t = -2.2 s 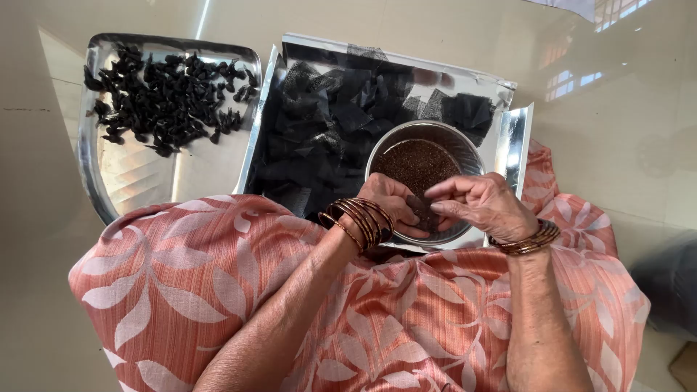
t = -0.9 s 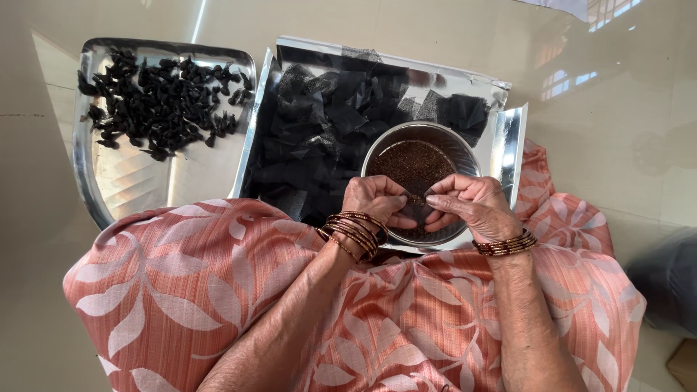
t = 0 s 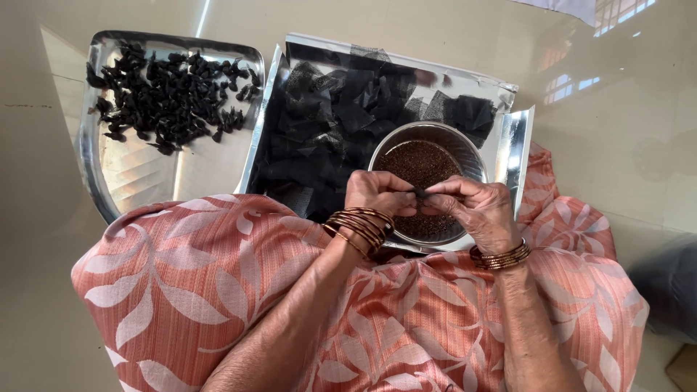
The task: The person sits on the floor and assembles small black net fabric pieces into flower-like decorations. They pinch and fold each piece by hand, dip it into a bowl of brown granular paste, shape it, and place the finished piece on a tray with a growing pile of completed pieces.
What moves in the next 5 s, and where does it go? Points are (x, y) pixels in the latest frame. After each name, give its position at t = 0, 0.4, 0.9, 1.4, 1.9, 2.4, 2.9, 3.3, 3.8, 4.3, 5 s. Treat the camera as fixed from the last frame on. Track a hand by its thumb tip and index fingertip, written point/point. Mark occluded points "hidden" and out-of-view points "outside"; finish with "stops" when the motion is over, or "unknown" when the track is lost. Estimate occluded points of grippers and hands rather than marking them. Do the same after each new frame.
black net fabric piece: (420, 197) (417, 194) (415, 193) (410, 199) (409, 197) (423, 186) (431, 207) (438, 224) (441, 236) (451, 225) (448, 239)
left hand: (412, 193)/(411, 190) (404, 197)/(410, 190) (407, 195)/(407, 183) (397, 194)/(396, 181) (392, 184)/(399, 179) (420, 189)/(417, 189) (428, 204)/(425, 201) (429, 228)/(433, 221) (433, 234)/(438, 229) (438, 223)/(442, 218) (439, 237)/(443, 234)
right hand: (433, 201)/(429, 190) (422, 203)/(421, 184) (422, 193)/(420, 187) (412, 206)/(404, 197) (413, 202)/(409, 198) (427, 183)/(430, 182) (445, 200)/(438, 197) (465, 245)/(435, 216) (471, 253)/(449, 236) (461, 242)/(458, 221) (467, 259)/(453, 243)

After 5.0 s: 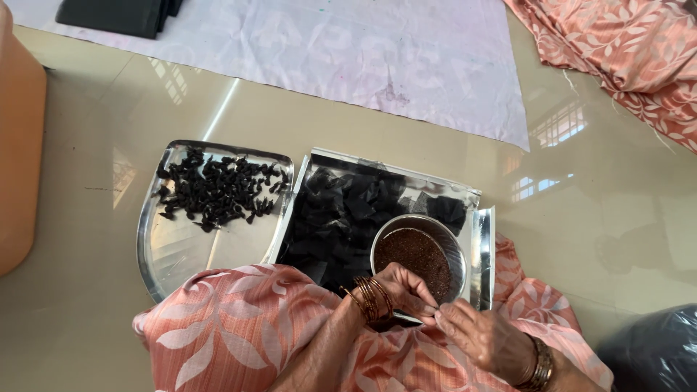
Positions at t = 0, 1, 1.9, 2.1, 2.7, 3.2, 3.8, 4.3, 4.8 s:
black net fabric piece: (438, 311) (438, 302) (432, 310) (437, 301) (429, 304) (433, 300) (436, 326) (433, 319) (432, 304)
left hand: (430, 310)/(433, 307) (439, 301)/(433, 302) (426, 314)/(428, 309) (430, 312)/(434, 302) (426, 309)/(428, 305) (441, 316)/(428, 298) (427, 343)/(432, 336) (428, 324)/(429, 318) (424, 298)/(425, 301)
right hand: (456, 331)/(443, 315) (445, 305)/(451, 312) (444, 314)/(443, 311) (432, 301)/(434, 310) (451, 324)/(435, 299) (436, 298)/(438, 308) (461, 351)/(444, 331) (446, 319)/(448, 329) (437, 307)/(437, 289)

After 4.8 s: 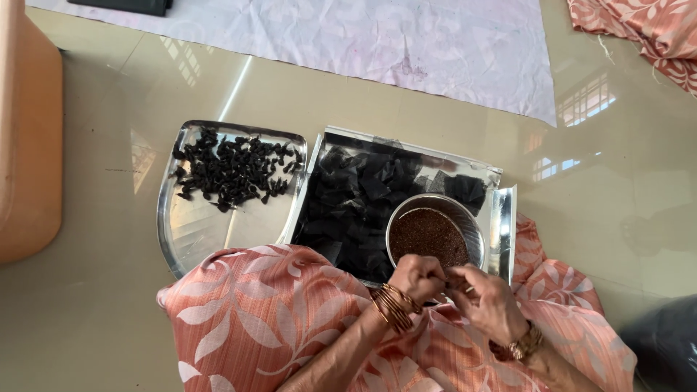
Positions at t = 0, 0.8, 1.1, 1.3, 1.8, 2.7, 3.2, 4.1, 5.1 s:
black net fabric piece: (448, 283) (451, 295) (444, 287) (443, 285) (446, 293) (450, 298) hidden hidden hidden
black net fabric piece: hidden hidden hidden hidden hidden hidden hidden (416, 230) (437, 230)
left hand: (440, 277)/(441, 281) (444, 293)/(447, 291) (442, 289)/(453, 276) (437, 278)/(440, 262) (444, 292)/(442, 290) (444, 298)/(442, 294) (418, 257)/(424, 257) (282, 146)/(282, 140) (417, 222)/(416, 228)
right hand: (452, 287)/(453, 269) (459, 303)/(455, 287) (448, 290)/(448, 298) (452, 283)/(451, 288) (453, 291)/(452, 300) (455, 296)/(456, 302) (451, 259)/(458, 279) (422, 232)/(414, 228) (459, 233)/(449, 244)

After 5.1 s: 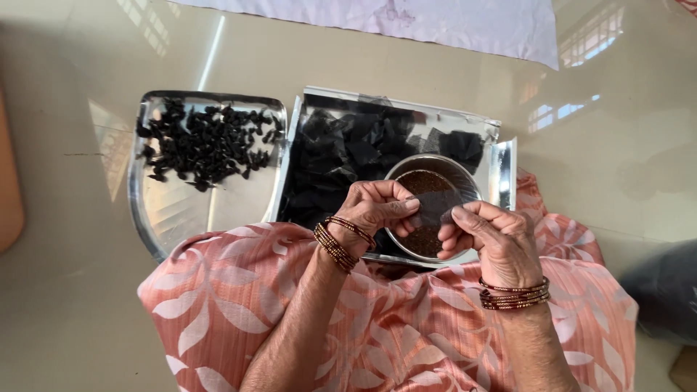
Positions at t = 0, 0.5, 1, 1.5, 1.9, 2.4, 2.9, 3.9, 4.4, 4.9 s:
black net fabric piece: (435, 207) (409, 202) hidden hidden hidden hidden hidden hidden hidden hidden
black net fabric piece: hidden hidden hidden hidden (386, 173) (425, 189) (441, 200) (441, 213) stops
left hand: (412, 199)/(412, 206) (391, 195)/(388, 197) (347, 183)/(344, 171) (348, 181)/(342, 174) (376, 171)/(369, 171) (420, 188)/(412, 192) (439, 209)/(431, 200) (440, 205)/(436, 206) (430, 211)/(436, 205) (427, 216)/(431, 212)
right hand: (460, 209)/(449, 222) (469, 217)/(458, 224) (453, 231)/(449, 236) (426, 233)/(442, 225) (428, 229)/(433, 229) (431, 226)/(430, 225) (448, 218)/(447, 222) (446, 196)/(443, 197) (468, 195)/(473, 198) (450, 212)/(449, 215)

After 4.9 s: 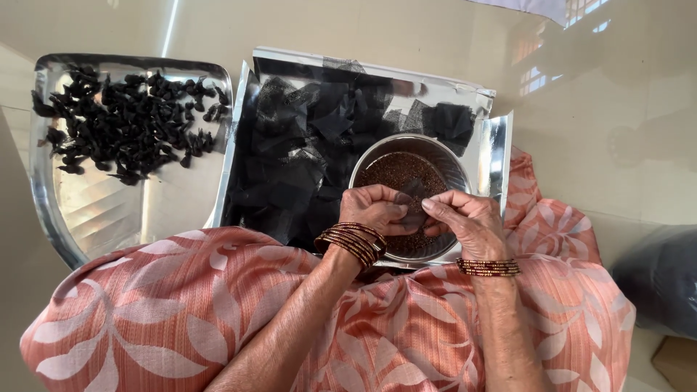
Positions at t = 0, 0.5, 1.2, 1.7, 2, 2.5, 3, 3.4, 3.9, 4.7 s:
black net fabric piece: (413, 207) (417, 201) (418, 202) (417, 209) (415, 206) (419, 206) (413, 203) (415, 202) (412, 210) (427, 205)
left hand: (402, 206)/(406, 201) (408, 199)/(403, 200) (407, 198)/(400, 194) (408, 200)/(403, 200) (407, 203)/(404, 201) (406, 200)/(401, 197) (395, 194)/(397, 191) (395, 199)/(401, 187) (406, 203)/(406, 201) (419, 195)/(422, 197)
right hand: (427, 203)/(427, 204) (430, 207)/(430, 206) (434, 211)/(430, 206) (430, 208)/(426, 204) (425, 209)/(425, 208) (441, 206)/(434, 198) (436, 214)/(424, 199) (423, 213)/(419, 199) (415, 212)/(414, 206) (431, 208)/(426, 201)

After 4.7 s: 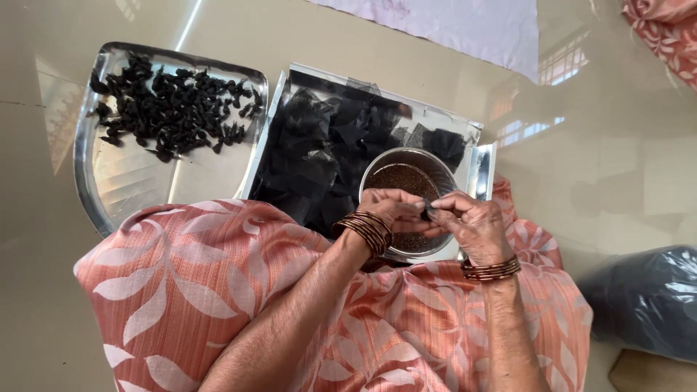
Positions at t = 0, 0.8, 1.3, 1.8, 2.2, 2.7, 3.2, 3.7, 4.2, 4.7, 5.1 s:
black net fabric piece: (429, 210) (432, 209) (438, 216) (437, 217) (448, 238) (455, 247) (433, 243) (431, 256) (428, 248) (439, 257) (428, 248)
left hand: (422, 202)/(424, 204) (425, 206)/(424, 207) (427, 214)/(424, 211) (425, 216)/(429, 213) (437, 235)/(438, 230) (446, 258)/(448, 252) (425, 245)/(425, 241) (425, 257)/(428, 252) (424, 251)/(427, 246) (441, 263)/(445, 253) (425, 243)/(420, 241)
right hand: (434, 212)/(429, 206) (436, 214)/(433, 205) (449, 210)/(444, 212) (455, 246)/(436, 214) (452, 239)/(448, 231) (458, 247)/(453, 251) (454, 260)/(436, 232) (449, 266)/(452, 267) (432, 258)/(433, 250) (446, 247)/(442, 260) (440, 267)/(436, 238)

